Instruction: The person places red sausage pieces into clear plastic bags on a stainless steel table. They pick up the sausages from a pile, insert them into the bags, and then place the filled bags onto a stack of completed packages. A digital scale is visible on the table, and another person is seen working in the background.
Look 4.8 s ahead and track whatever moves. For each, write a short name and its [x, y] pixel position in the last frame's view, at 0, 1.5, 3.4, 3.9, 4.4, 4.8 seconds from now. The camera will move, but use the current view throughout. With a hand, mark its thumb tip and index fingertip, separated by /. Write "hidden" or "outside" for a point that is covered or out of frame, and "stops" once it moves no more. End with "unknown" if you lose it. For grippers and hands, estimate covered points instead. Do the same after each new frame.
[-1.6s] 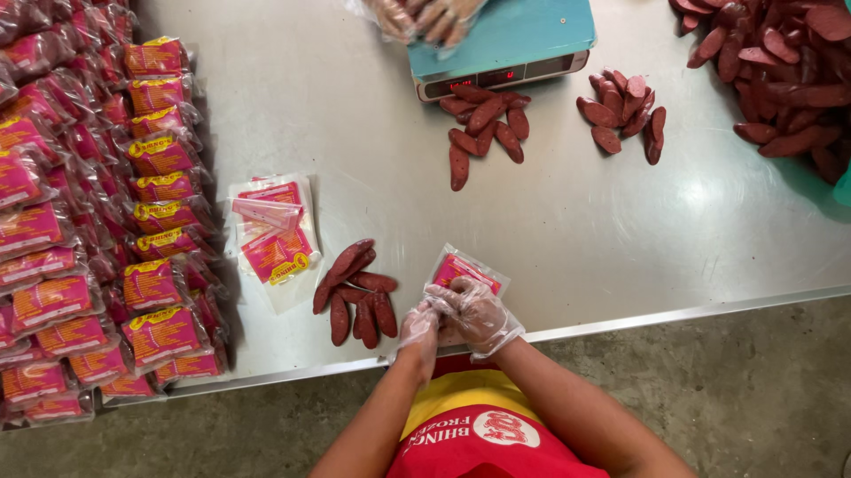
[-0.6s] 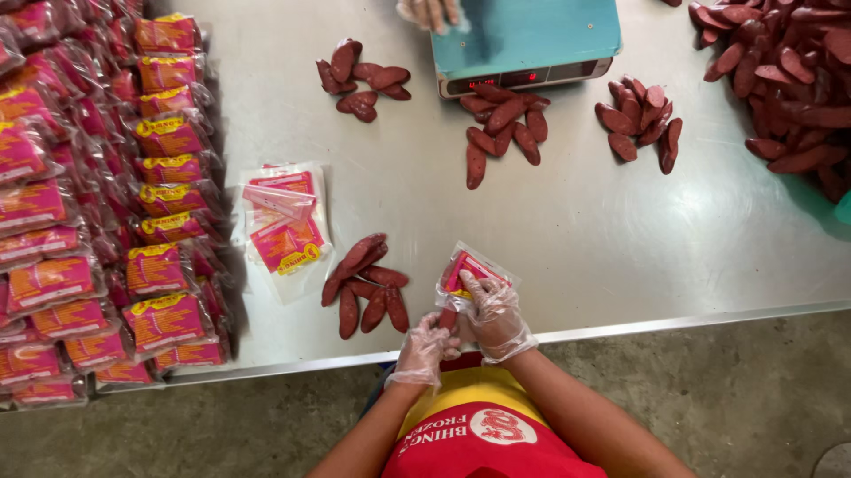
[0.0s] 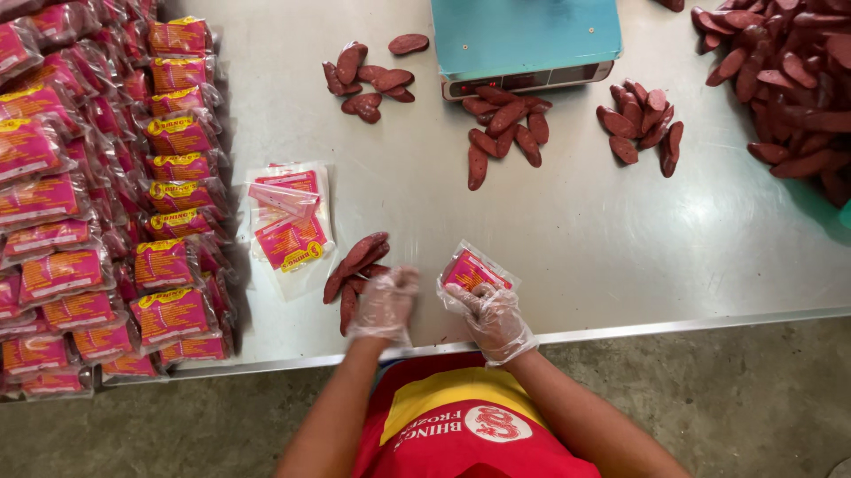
clear plastic bag with pink label: [475, 279] [475, 276] [477, 277] [482, 276] [470, 299] [476, 285]
left hand: [415, 287]/[418, 274] [464, 321]/[466, 317] [428, 330]/[422, 322] [473, 330]/[469, 322] [406, 329]/[390, 300] [394, 324]/[393, 315]
right hand: [462, 310]/[451, 288] [475, 321]/[467, 290] [447, 308]/[425, 294] [457, 302]/[435, 286] [452, 284]/[437, 268] [470, 318]/[472, 283]

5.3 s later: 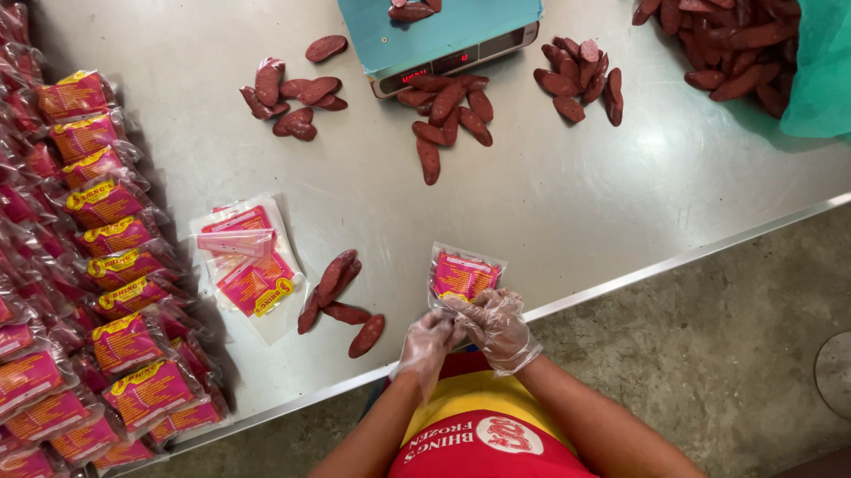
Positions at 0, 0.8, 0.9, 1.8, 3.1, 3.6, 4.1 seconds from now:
red sausage slice: [367, 336] [398, 359] [416, 358] hidden hidden hidden hidden
red sausage slice: [335, 271] [335, 271] [335, 271] [335, 271] [336, 271] [445, 331] hidden
left hand: [452, 320]/[459, 311] [400, 367]/[386, 358] [419, 364]/[407, 361] [455, 328]/[457, 322] [340, 287]/[342, 265] [433, 341]/[442, 331] [464, 303]/[470, 313]
right hand: [458, 323]/[449, 300] [452, 316]/[441, 298] [450, 319]/[440, 300] [454, 323]/[443, 304] [480, 316]/[464, 280] [469, 315]/[465, 292] [469, 319]/[463, 301]

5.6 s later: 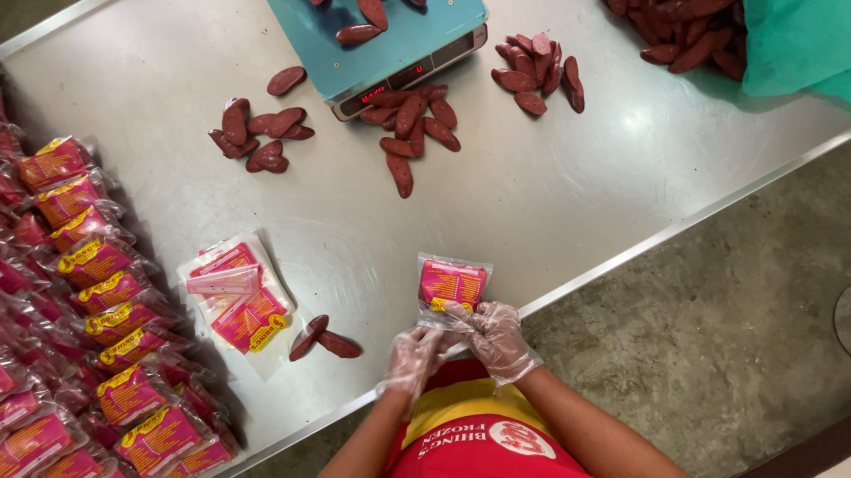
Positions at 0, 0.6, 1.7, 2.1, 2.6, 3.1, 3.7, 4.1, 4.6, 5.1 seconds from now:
clear plastic bag with pink label: [254, 323] [254, 323] [254, 323] [235, 325] [233, 322] [255, 342] stops
red sausage slice: [308, 337] [308, 337] [308, 337] [276, 330] [273, 336] [397, 357] hidden hidden hidden hidden
left hand: [438, 334]/[442, 340] [344, 357]/[340, 338] [451, 316]/[463, 305] [314, 354]/[301, 323] [283, 352]/[269, 326] [395, 366]/[396, 360] [447, 309]/[449, 306] [429, 305]/[427, 284] [427, 307]/[427, 276] [409, 292]/[418, 286]
right hand: [461, 327]/[446, 302] [461, 324]/[453, 304] [463, 327]/[451, 309] [452, 326]/[456, 291] [460, 308]/[445, 286] [445, 319]/[435, 301] [450, 324]/[434, 303] [477, 312]/[463, 279] [478, 307]/[478, 275] [471, 300]/[457, 256]

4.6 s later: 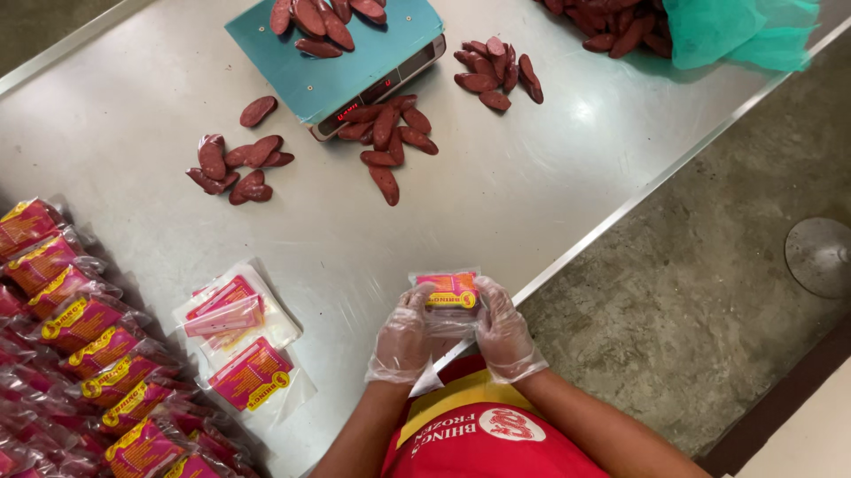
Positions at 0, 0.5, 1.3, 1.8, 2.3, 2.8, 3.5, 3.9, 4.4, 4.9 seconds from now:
clear plastic bag with pink label: [448, 292] [444, 298] [438, 284] [444, 283] [430, 289] [418, 299] [434, 302] [448, 298] [439, 292] [275, 373]
left hand: [433, 318]/[429, 287] [414, 306]/[422, 299] [429, 274]/[422, 276] [394, 309]/[364, 254] [398, 269]/[415, 274] [391, 287]/[403, 276] [406, 295]/[410, 310] [436, 324]/[430, 292] [425, 315]/[416, 307] [247, 405]/[260, 368]
right hand: [484, 310]/[479, 278] [477, 303]/[456, 262] [455, 263]/[427, 259] [446, 249]/[417, 264] [426, 286]/[402, 277] [412, 271]/[409, 273] [440, 289]/[442, 289] [440, 280]/[438, 274] [439, 320]/[419, 284] [401, 357]/[393, 334]

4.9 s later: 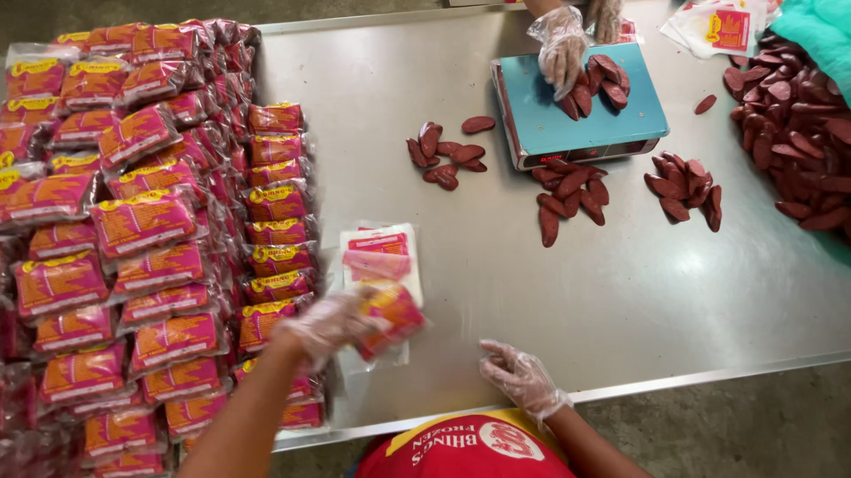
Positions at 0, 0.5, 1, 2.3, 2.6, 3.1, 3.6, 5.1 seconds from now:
clear plastic bag with pink label: [390, 319] [286, 263] [296, 250] stops
clear plastic bag with pink label: [374, 341] [374, 341] [374, 341] [374, 341] [374, 341] [374, 341] [379, 301] [507, 297]
bunch of red sausage slices: [444, 155] [444, 155] [444, 155] [479, 183] [507, 242] [502, 243] [483, 298] [483, 298]
red sausage slice: [477, 125] [477, 125] [477, 125] [477, 125] [477, 125] [503, 217] [486, 267] [486, 267]
left hand: [389, 327]/[394, 306] [255, 279]/[262, 263] [361, 226]/[355, 193] [511, 183]/[513, 172] [520, 247]/[519, 234] [513, 224]/[500, 206] [449, 323]/[440, 303] [479, 324]/[491, 311]
right hand: [485, 367]/[483, 344] [498, 366]/[495, 354] [512, 360]/[513, 341] [535, 340]/[537, 319] [536, 334]/[537, 320] [535, 333]/[536, 319] [537, 343]/[539, 329] [531, 321]/[528, 297]

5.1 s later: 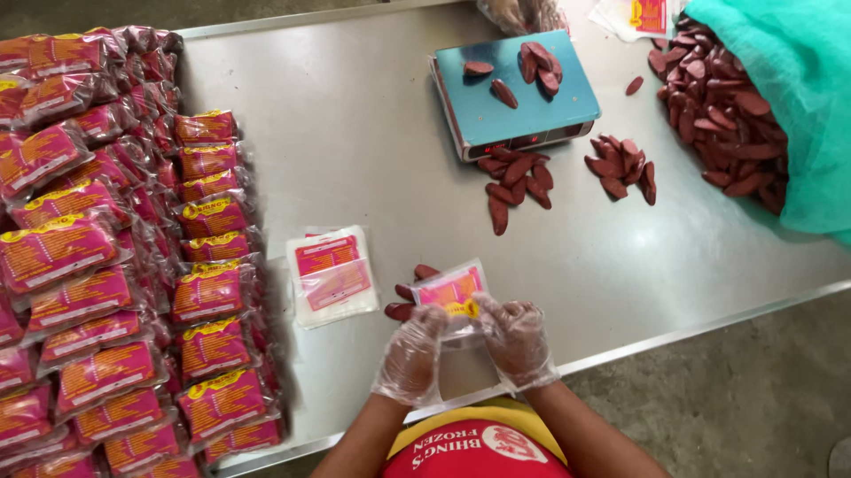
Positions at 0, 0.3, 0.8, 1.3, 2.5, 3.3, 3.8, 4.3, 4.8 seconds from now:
clear plastic bag with pink label: [452, 300] [518, 300] [564, 283] [543, 306] [554, 294] [547, 303] [554, 300] [554, 294] [541, 291]
red sausage slice: hidden hidden hidden [439, 346] [439, 346] [439, 346] [440, 354] [510, 342] hidden
red sausage slice: hidden hidden hidden hidden [454, 336] [430, 371] [410, 371] [454, 378] [454, 378]
left hand: [430, 331]/[440, 316] [502, 341]/[521, 317] [442, 333]/[434, 305] [448, 312]/[436, 305] [513, 314]/[509, 306] [440, 377]/[434, 363] [452, 368]/[435, 353] [520, 351]/[520, 338] [515, 316]/[522, 316]
right hand: [482, 319]/[475, 296] [528, 330]/[522, 315] [571, 305]/[556, 296] [524, 324]/[520, 315] [526, 328]/[520, 317] [544, 320]/[524, 302] [549, 319]/[531, 301] [547, 316]/[534, 288] [535, 320]/[527, 301]

